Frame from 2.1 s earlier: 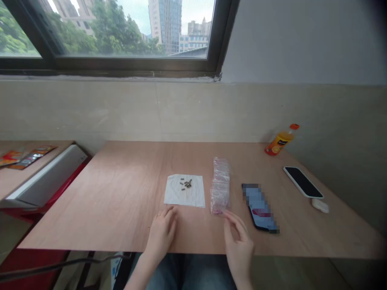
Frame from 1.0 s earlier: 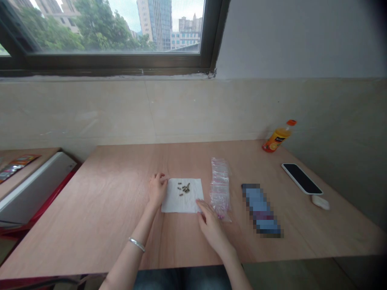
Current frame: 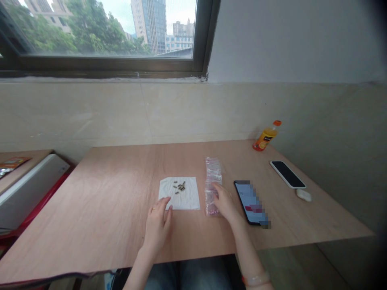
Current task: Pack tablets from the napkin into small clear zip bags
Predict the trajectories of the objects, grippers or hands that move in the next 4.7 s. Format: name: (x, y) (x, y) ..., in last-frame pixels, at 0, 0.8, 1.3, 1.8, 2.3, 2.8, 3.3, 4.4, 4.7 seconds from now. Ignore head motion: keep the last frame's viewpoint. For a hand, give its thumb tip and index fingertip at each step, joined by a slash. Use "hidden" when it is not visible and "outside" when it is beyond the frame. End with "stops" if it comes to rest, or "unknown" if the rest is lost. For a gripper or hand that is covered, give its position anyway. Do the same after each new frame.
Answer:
small clear zip bag: (213, 206) (198, 241) (188, 240) (187, 242) (189, 249) (190, 245) (188, 243) (188, 235) (186, 236)
left hand: (168, 209)/(171, 200) (199, 230)/(198, 248) (190, 238)/(188, 253) (189, 234)/(185, 247) (189, 232)/(188, 250) (189, 232)/(184, 249) (189, 230)/(186, 247) (182, 237)/(183, 243) (175, 236)/(187, 231)
right hand: (218, 195)/(210, 185) (193, 238)/(194, 247) (184, 247)/(188, 253) (179, 245)/(181, 253) (186, 240)/(190, 254) (189, 234)/(188, 246) (187, 238)/(187, 252) (193, 234)/(193, 246) (187, 231)/(187, 243)

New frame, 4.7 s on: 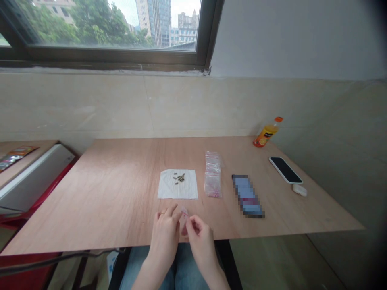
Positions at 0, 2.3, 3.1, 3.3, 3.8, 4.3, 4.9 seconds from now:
small clear zip bag: (184, 221) (199, 175) (192, 173) (193, 173) (197, 174) stops
left hand: (174, 219)/(185, 216) (163, 180)/(165, 178) (176, 192)/(175, 192) (176, 190)/(175, 190) (182, 201)/(177, 201) (180, 200)/(177, 205) (180, 180)/(180, 182)
right hand: (185, 215)/(184, 226) (194, 173)/(200, 171) (178, 175)/(201, 165) (180, 174)/(202, 166) (186, 172)/(205, 167) unknown

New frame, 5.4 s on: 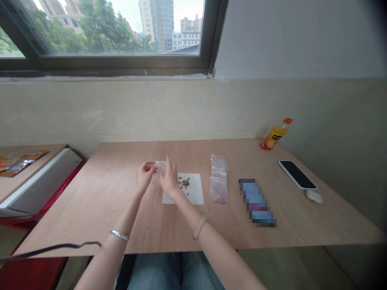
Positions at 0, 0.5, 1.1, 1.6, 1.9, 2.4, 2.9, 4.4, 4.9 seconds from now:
small clear zip bag: (160, 168) (152, 174) (152, 174) (151, 177) (152, 173) (149, 178) stops
small clear zip bag: hidden hidden hidden (218, 194) (217, 188) (224, 193) (227, 196) (196, 243) (200, 235)
left hand: (157, 166)/(155, 164) (148, 178)/(153, 173) (148, 179)/(154, 171) (143, 180)/(153, 170) (152, 173)/(157, 167) (196, 191)/(198, 186) (212, 205)/(213, 193) (208, 233)/(198, 240) (205, 231)/(199, 242)
right hand: (162, 173)/(167, 159) (148, 190)/(151, 179) (142, 195)/(152, 179) (167, 185)/(168, 174) (219, 186)/(223, 181) (232, 194)/(229, 195) (241, 196)/(235, 199) (199, 229)/(196, 238) (201, 220)/(196, 232)

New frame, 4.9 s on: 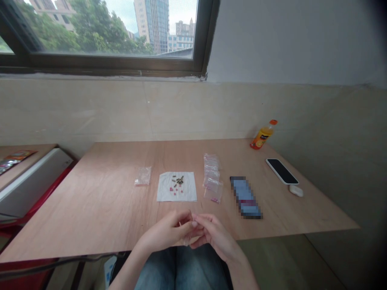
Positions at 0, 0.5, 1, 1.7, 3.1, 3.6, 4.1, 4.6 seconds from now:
small clear zip bag: (192, 226) (191, 223) (188, 217) (186, 219) (187, 209) (187, 209) (185, 211) (184, 212)
left hand: (197, 223)/(191, 233) (188, 223)/(187, 231) (187, 211)/(184, 222) (186, 212)/(181, 224) (186, 209)/(182, 221) (188, 206)/(190, 218) (180, 210)/(182, 218) (175, 212)/(184, 213)
right hand: (193, 212)/(189, 224) (189, 214)/(187, 225) (188, 210)/(186, 222) (184, 214)/(183, 225) (189, 211)/(186, 221) stops

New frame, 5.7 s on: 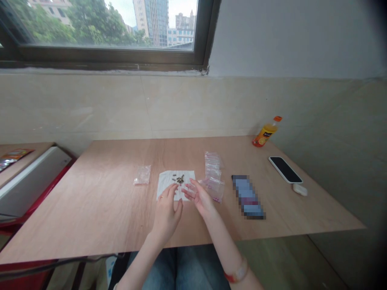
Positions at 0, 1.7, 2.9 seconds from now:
small clear zip bag: (195, 188) hidden (144, 176)
left hand: (178, 199)/(180, 186) (186, 188)/(180, 175) (137, 180)/(139, 176)

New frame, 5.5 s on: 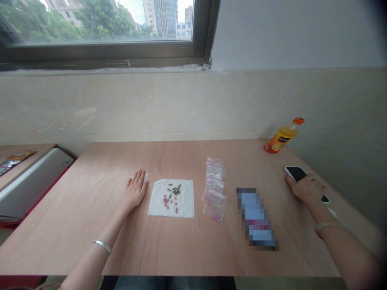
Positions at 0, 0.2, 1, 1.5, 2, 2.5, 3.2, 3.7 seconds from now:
small clear zip bag: (145, 178) (145, 177) (142, 177) (138, 184) (115, 197) stops
small clear zip bag: (215, 209) (215, 209) (215, 209) (215, 209) (215, 194) (168, 229) (160, 260) (164, 256)
left hand: (146, 181)/(144, 172) (146, 182)/(144, 172) (141, 181)/(140, 172) (139, 180)/(139, 172) (145, 183)/(149, 181) (172, 212)/(168, 211) (167, 262)/(155, 247) (174, 263)/(166, 282)
right hand: (288, 177)/(311, 178) (289, 176)/(311, 177) (252, 173)/(251, 172) (220, 199)/(220, 193) (218, 191)/(222, 196) (164, 216)/(172, 221) outside/(162, 283) outside

